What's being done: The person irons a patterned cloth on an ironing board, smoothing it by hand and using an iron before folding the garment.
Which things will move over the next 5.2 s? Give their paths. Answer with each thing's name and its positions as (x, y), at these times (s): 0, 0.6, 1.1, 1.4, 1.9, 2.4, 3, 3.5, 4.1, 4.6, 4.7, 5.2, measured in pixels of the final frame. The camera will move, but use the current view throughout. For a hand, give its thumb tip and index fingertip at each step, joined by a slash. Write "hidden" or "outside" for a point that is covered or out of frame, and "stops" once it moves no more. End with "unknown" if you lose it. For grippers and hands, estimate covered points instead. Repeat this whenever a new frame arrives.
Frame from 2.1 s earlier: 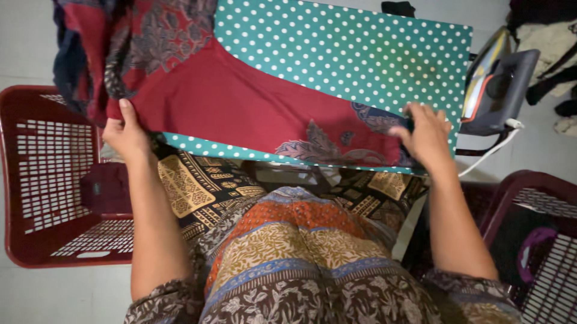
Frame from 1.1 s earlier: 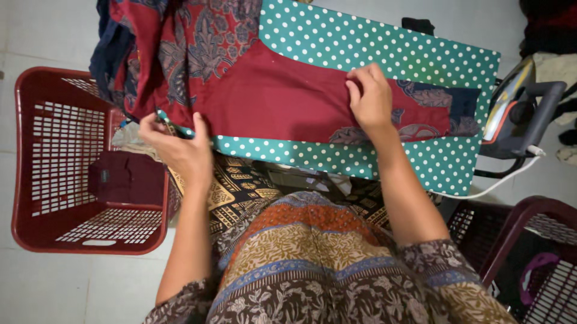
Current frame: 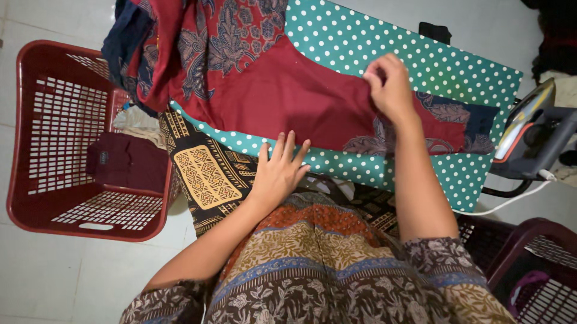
red and navy patterned garment: (257, 81) (259, 79) (262, 84) (255, 93) (255, 91) (261, 80) (268, 95) (273, 95) (288, 85) (320, 70) (338, 84) (341, 100)
left hand: (309, 168)/(306, 140) (232, 131)/(242, 106) (230, 106)/(221, 113) (237, 124)/(228, 130) (212, 93)/(213, 90) (239, 52)/(236, 48) (311, 146)/(314, 140) (204, 75)/(161, 66) (302, 158)/(309, 144) (267, 170)/(250, 143) (269, 172)/(265, 146) (280, 99)/(260, 85)
right hand: (370, 73)/(376, 72) (371, 162)/(374, 136) (459, 162)/(455, 160) (415, 164)/(431, 150) (491, 145)/(486, 138) (507, 124)/(516, 115) (338, 133)/(351, 104) (328, 166)/(326, 158) (200, 102)/(200, 67) outside (530, 52)/(539, 20) (442, 139)/(454, 98)

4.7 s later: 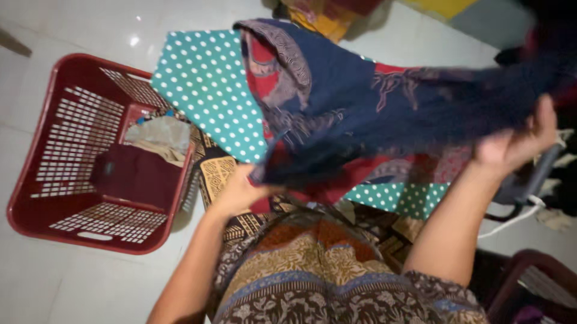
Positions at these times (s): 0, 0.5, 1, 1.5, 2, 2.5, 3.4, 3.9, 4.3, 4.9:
red and navy patterned garment: (352, 112) (351, 126) (307, 90) (302, 80) (270, 66) (271, 80) (290, 71) (293, 82) (283, 77) (299, 69)
left hand: (280, 189)/(277, 164) (295, 122)/(277, 108) (252, 63)/(237, 33) (233, 89)/(241, 70) (134, 26)/outside (332, 171)/(331, 158) (345, 111)/(353, 101) (323, 150)/(328, 142) (342, 166)/(336, 145) (363, 101)/(377, 89)
right hand: (525, 97)/(531, 71) (443, 170)/(455, 132) (355, 137)/(359, 121) (439, 111)/(449, 101) (477, 143)/(480, 143) (433, 182)/(431, 182) (441, 162)/(450, 164) (446, 170)/(451, 168) (427, 149)/(434, 147) (502, 157)/(504, 153)

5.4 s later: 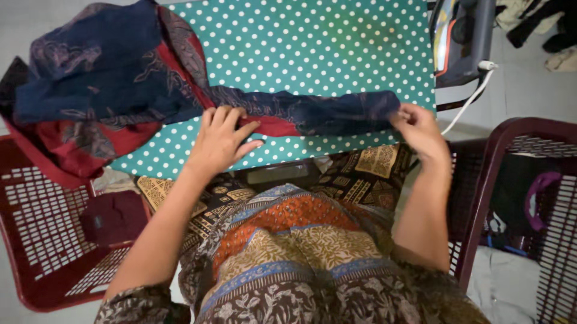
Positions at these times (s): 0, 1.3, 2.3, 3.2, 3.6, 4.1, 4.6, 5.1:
red and navy patterned garment: (149, 81) (160, 85) (156, 80) (159, 79) (163, 77) (167, 81) (161, 81) (173, 84)
left hand: (262, 144)/(258, 123) (310, 125)/(299, 74) (307, 141)/(312, 132) (320, 118)/(301, 77) (359, 107)/(350, 66) (384, 89)/(377, 82) (305, 63)/(272, 66) (178, 72)/(164, 45)
right hand: (393, 120)/(388, 114) (391, 68)/(381, 73) (379, 76)/(366, 74) (391, 93)/(391, 82) (408, 84)/(402, 73) (434, 77)/(423, 68) (461, 71)/(450, 64) (443, 65)/(434, 60)

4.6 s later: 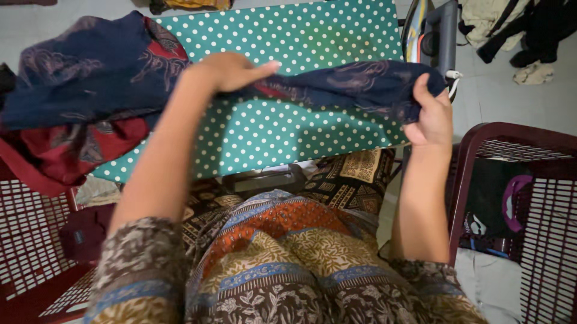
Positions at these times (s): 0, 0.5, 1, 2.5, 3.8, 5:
red and navy patterned garment: (140, 90) (154, 94) (172, 42) (164, 89) (169, 92) (170, 91)
left hand: (279, 71)/(251, 76) (160, 84)/(147, 59) unknown
right hand: (422, 75)/(413, 68) (410, 71)/(402, 67) (405, 56)/(387, 47) (380, 100)/(376, 98) (410, 85)/(403, 74) (389, 110)/(396, 69)

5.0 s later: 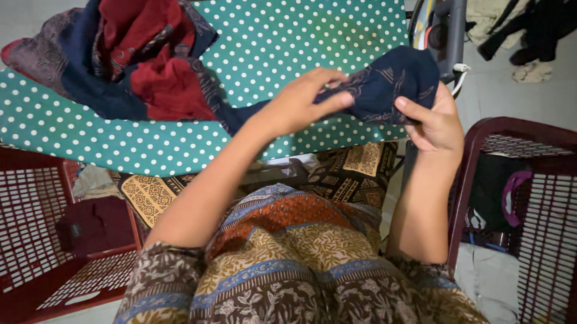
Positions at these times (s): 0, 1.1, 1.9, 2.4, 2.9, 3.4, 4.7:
red and navy patterned garment: (171, 76) (162, 74) (156, 81) (154, 81) (162, 81) stops
left hand: (351, 105)/(346, 78) (299, 74)/(298, 71) (279, 81)/(276, 75) (276, 81)/(271, 80) (314, 100)/(328, 94) (339, 108)/(351, 105) (313, 86)/(309, 84)
right hand: (398, 102)/(406, 61) (362, 96)/(368, 76) (306, 122)/(319, 88) (311, 126)/(315, 96) (374, 106)/(378, 112) (392, 135)/(356, 116) (374, 129)/(381, 95)

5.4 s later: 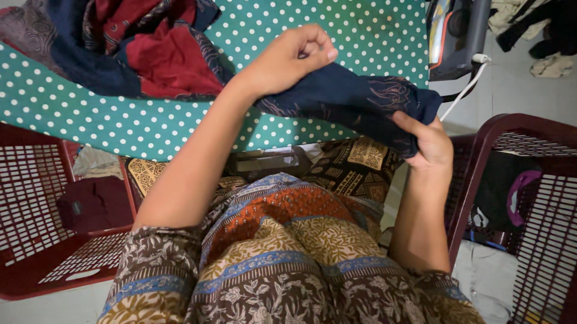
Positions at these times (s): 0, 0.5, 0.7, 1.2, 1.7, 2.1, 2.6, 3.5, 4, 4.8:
red and navy patterned garment: (171, 54) (162, 64) (167, 60) (169, 57) (167, 57) (167, 55) (160, 57) (157, 59) (158, 62) (150, 69)
grey and yellow clothes iron: (457, 34) (457, 34) (457, 34) (457, 34) (457, 34) (457, 34) (457, 34) (452, 54) (393, 93) (409, 100)
left hand: (333, 58)/(325, 60) (324, 134)/(317, 151) (353, 149)/(358, 135) (310, 79)/(301, 82) (279, 88)/(264, 62) (243, 88)/(243, 76) (269, 95)/(263, 99) (230, 79)/(231, 114) (224, 69)/(217, 101) (311, 98)/(307, 88)
right hand: (396, 116)/(399, 91) (384, 112)/(386, 90) (369, 108)/(374, 89) (384, 84)/(377, 72) (387, 86)/(376, 84) (409, 62)/(423, 73) (392, 55)/(407, 48) (456, 49)/(470, 56) (369, 90)/(391, 83) (397, 83)/(420, 90)

